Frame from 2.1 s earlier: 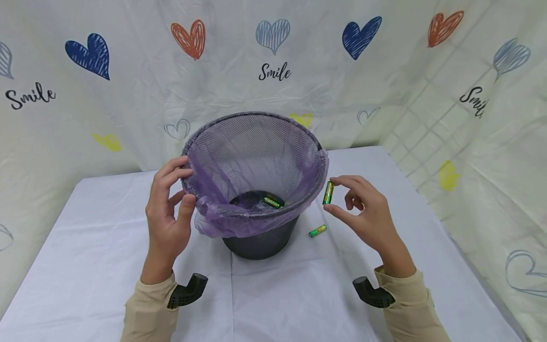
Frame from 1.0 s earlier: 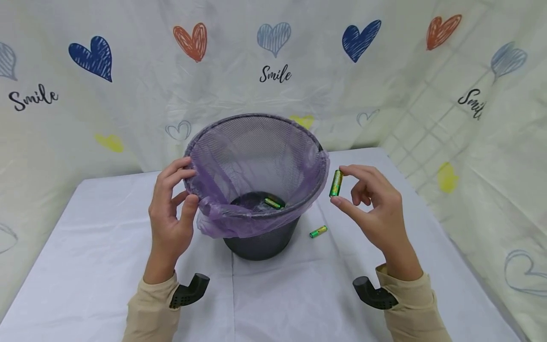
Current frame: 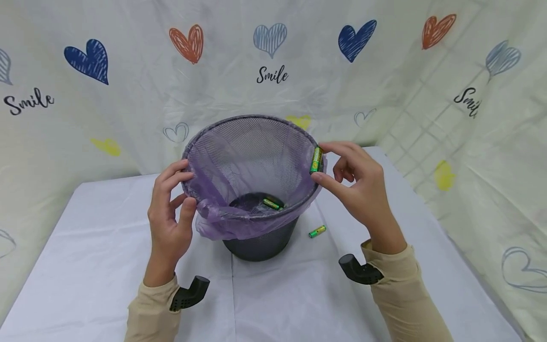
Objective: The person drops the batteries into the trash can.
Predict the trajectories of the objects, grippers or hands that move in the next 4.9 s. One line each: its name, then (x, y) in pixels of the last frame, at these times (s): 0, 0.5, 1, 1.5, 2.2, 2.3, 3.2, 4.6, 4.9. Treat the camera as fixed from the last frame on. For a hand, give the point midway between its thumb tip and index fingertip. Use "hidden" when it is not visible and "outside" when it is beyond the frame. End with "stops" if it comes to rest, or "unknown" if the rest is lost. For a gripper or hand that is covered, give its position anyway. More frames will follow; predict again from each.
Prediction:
right hand: (325, 164) (319, 160) (318, 161) (317, 163) (324, 164) (326, 165) (340, 174) (344, 189) (344, 192)

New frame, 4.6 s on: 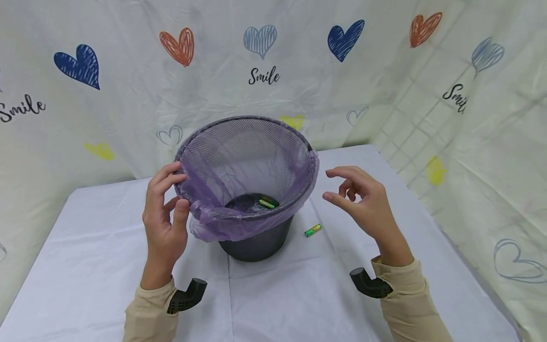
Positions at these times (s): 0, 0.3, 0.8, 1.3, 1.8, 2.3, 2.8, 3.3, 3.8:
right hand: (336, 187) (336, 189) (335, 194) (331, 202) (328, 208) (326, 214) (325, 217) (323, 219) (322, 223)

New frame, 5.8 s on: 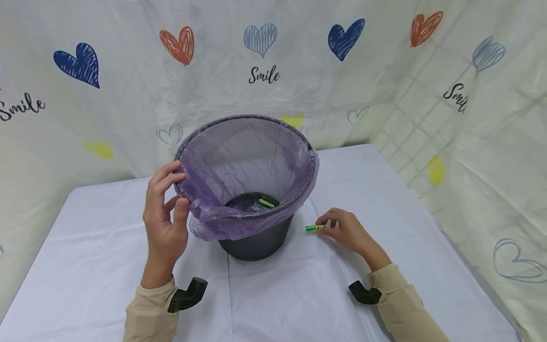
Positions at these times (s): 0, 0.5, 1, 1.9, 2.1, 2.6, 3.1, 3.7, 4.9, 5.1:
green and yellow battery: (315, 228) (317, 220) (320, 211) (327, 195) (330, 191) (337, 175) (338, 166) (335, 159) (317, 160) (314, 161)
right hand: (325, 228) (327, 222) (331, 214) (339, 198) (341, 194) (349, 178) (350, 170) (349, 163) (332, 161) (331, 160)

